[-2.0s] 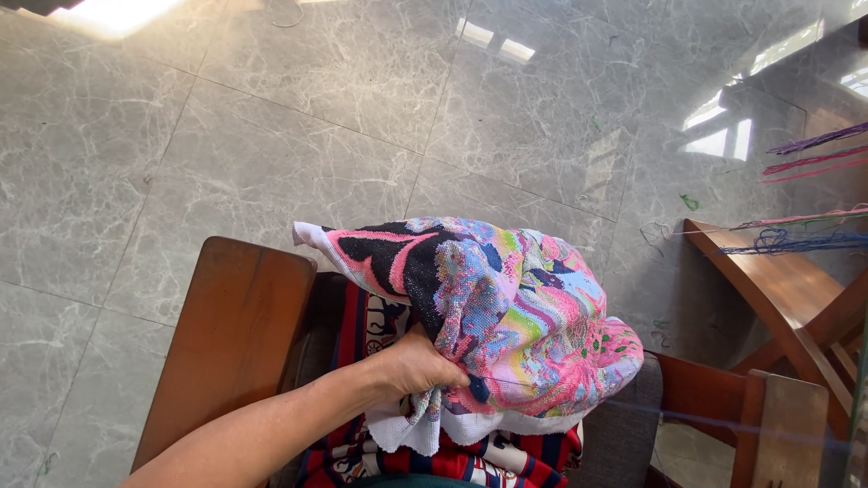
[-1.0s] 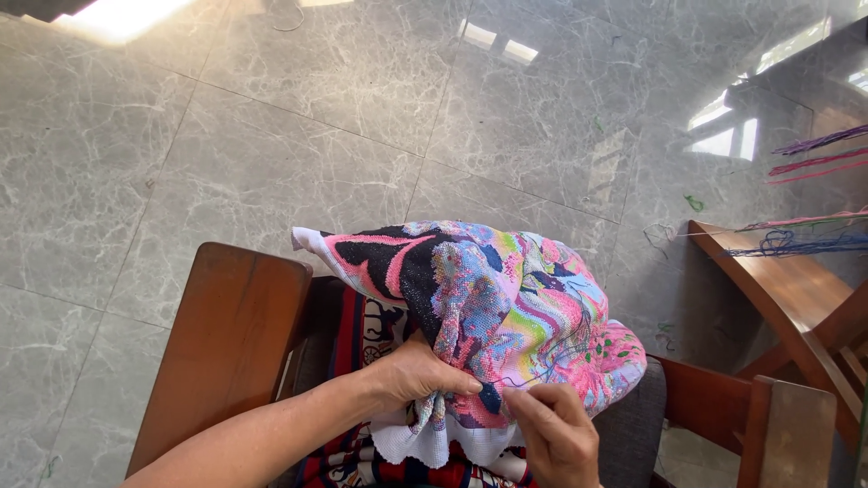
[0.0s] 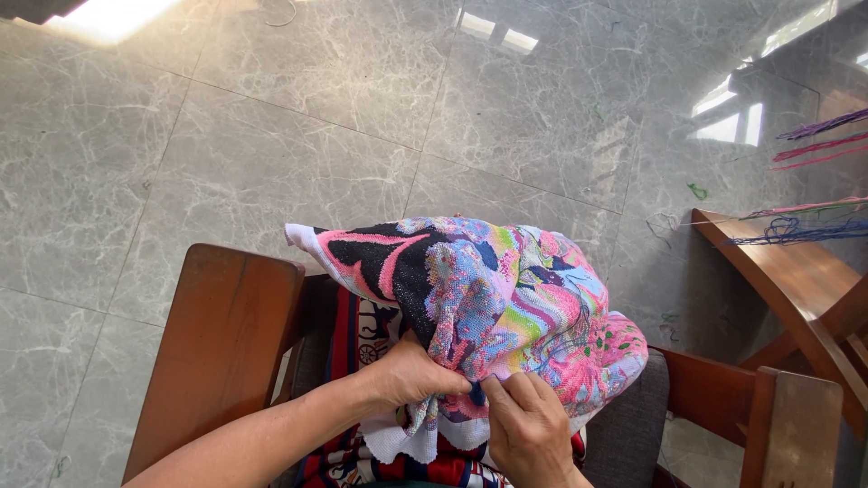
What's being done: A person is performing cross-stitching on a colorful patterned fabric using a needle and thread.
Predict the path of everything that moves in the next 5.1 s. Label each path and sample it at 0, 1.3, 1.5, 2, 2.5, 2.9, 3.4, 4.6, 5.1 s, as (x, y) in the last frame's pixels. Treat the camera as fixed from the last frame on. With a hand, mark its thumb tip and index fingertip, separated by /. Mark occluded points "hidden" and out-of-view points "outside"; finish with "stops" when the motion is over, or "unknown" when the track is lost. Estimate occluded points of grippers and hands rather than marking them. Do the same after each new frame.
needle with blue thread: (483, 382) (481, 381) (480, 380) (482, 380) (483, 385) (483, 386) (490, 383) (508, 438) (587, 447)
left hand: (469, 387)/(467, 371) (474, 381)/(476, 365) (473, 382)/(477, 365) (472, 384)/(481, 361) (476, 390)/(485, 367) (477, 384)/(487, 360) (476, 387)/(487, 364) (467, 400)/(478, 367) (459, 396)/(469, 376)
right hand: (494, 390)/(485, 381) (488, 386)/(484, 382) (489, 387)/(485, 383) (491, 387)/(485, 383) (491, 389)/(490, 386) (490, 386)/(495, 386) (504, 391)/(493, 383) (522, 484)/(520, 481) unknown

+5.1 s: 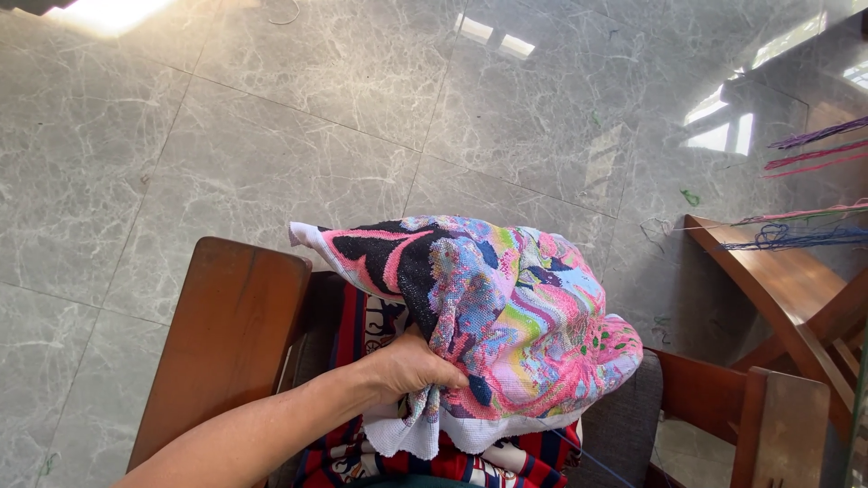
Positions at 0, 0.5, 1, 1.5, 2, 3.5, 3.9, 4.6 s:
needle with blue thread: (588, 435) (659, 444) (491, 379) (486, 379) (479, 375) (486, 372) (487, 372) (493, 378)
left hand: (464, 386)/(473, 368) (464, 387)/(470, 372) (464, 386)/(471, 374) (466, 384)/(468, 374) (456, 378)/(445, 369) (475, 374)/(478, 358) (475, 377)/(478, 362) (479, 395)/(485, 372)

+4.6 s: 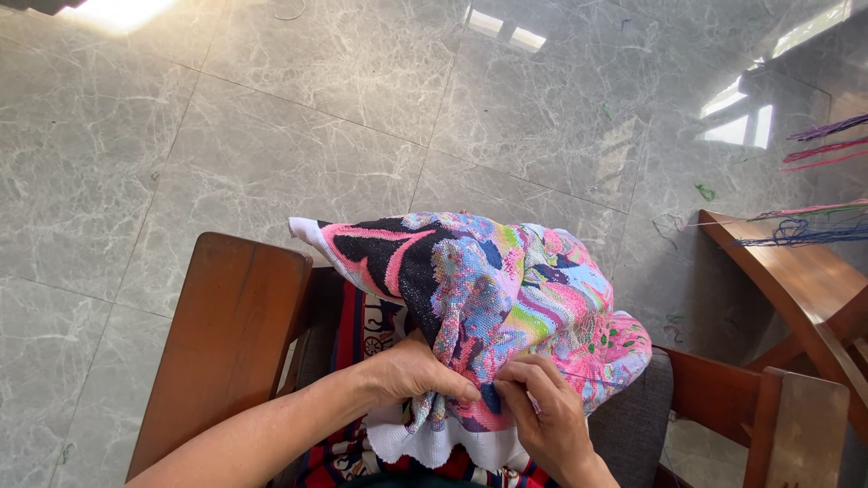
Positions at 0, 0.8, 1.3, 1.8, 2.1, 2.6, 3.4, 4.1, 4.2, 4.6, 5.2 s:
needle with blue thread: (494, 381) (478, 383) (573, 419) (657, 450) (478, 383) (489, 383) (486, 380) (480, 379) stops
left hand: (478, 398)/(486, 374) (472, 406)/(485, 376) (462, 393)/(462, 385) (460, 387)/(462, 379) (463, 387)/(470, 373) (477, 383)/(478, 367) (475, 382)/(479, 365) (466, 384)/(470, 367) (465, 383)/(469, 367) (467, 385)/(469, 368) (473, 384)/(471, 355)
right hand: (501, 382)/(499, 378) (476, 391)/(478, 380) unknown

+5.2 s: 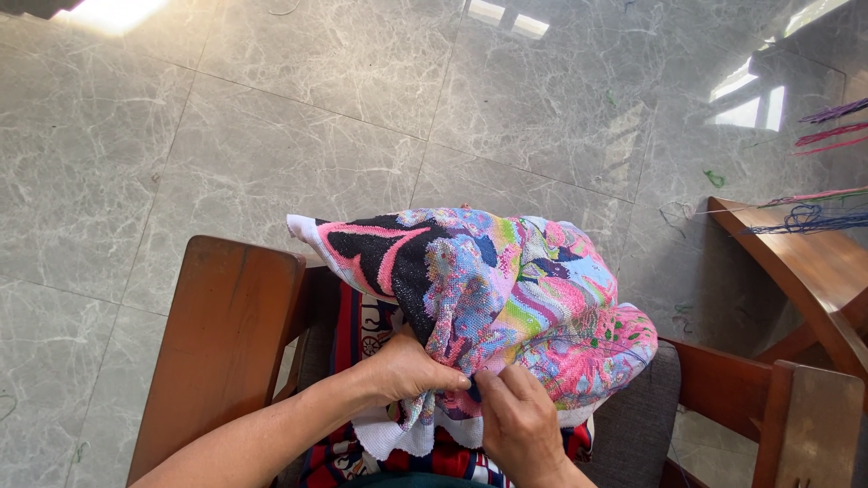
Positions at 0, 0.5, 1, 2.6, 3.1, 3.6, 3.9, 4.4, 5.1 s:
needle with blue thread: (475, 375) (477, 376) (478, 376) (527, 452) (507, 422) (491, 398) (483, 386) (476, 388) (470, 383)
left hand: (468, 383)/(467, 353) (466, 379)/(469, 364) (466, 381)/(471, 362) (461, 399)/(470, 380) (452, 394)/(458, 383) (457, 389)/(459, 377) (464, 389)/(465, 376) (461, 391)/(467, 373) (457, 385)/(451, 371)
right hand: (486, 382)/(478, 377) (484, 378)/(480, 376) (487, 378)/(480, 379) outside unknown

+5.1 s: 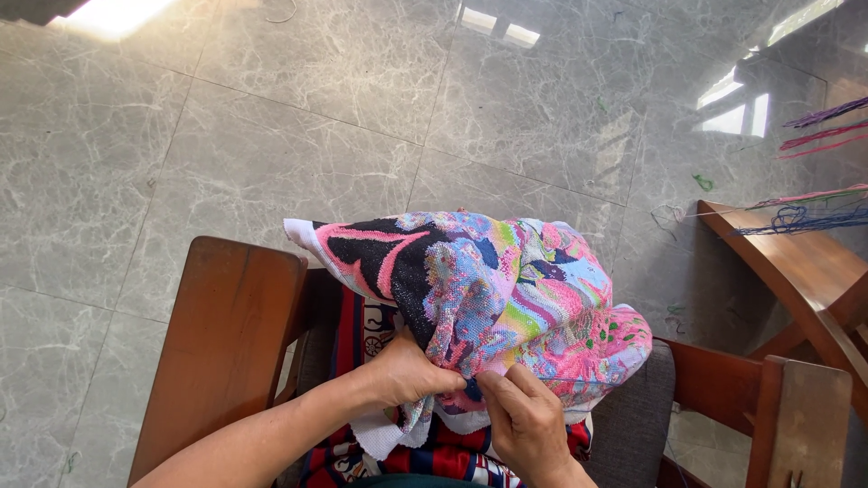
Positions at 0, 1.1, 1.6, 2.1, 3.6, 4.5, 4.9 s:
needle with blue thread: (477, 377) (480, 378) (480, 379) (498, 383) (680, 410) (480, 375) (476, 374)
left hand: (464, 380)/(458, 366) (470, 376)/(464, 338) (472, 377)/(480, 357) (474, 387)/(480, 368) (464, 377)/(465, 368) (470, 374)/(471, 352) (470, 375)/(471, 355)
right hand: (483, 384)/(479, 375) (488, 383)/(482, 375) (489, 382)/(482, 377) (504, 381)/(499, 383) (783, 476)/(773, 459) (488, 387)/(483, 371) (486, 387)/(483, 372)

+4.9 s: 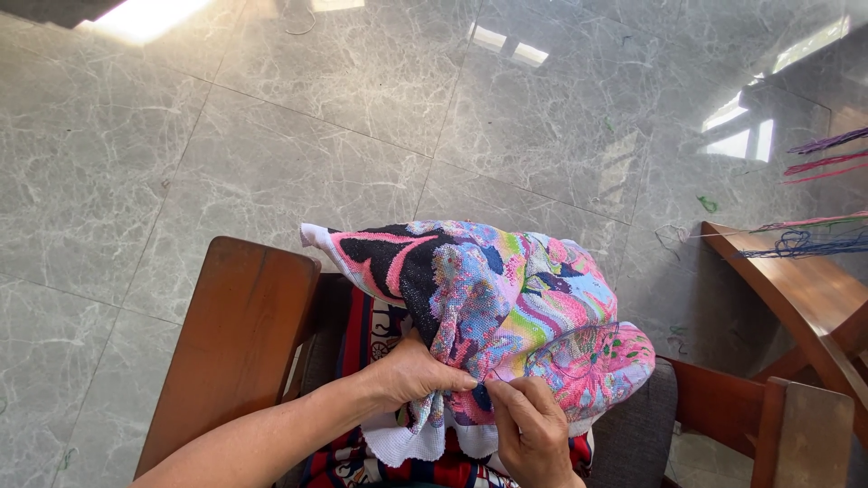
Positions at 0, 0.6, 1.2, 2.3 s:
left hand: (478, 382)/(479, 363) (473, 376)/(470, 339) (472, 382)/(457, 324) (479, 391)/(484, 370)

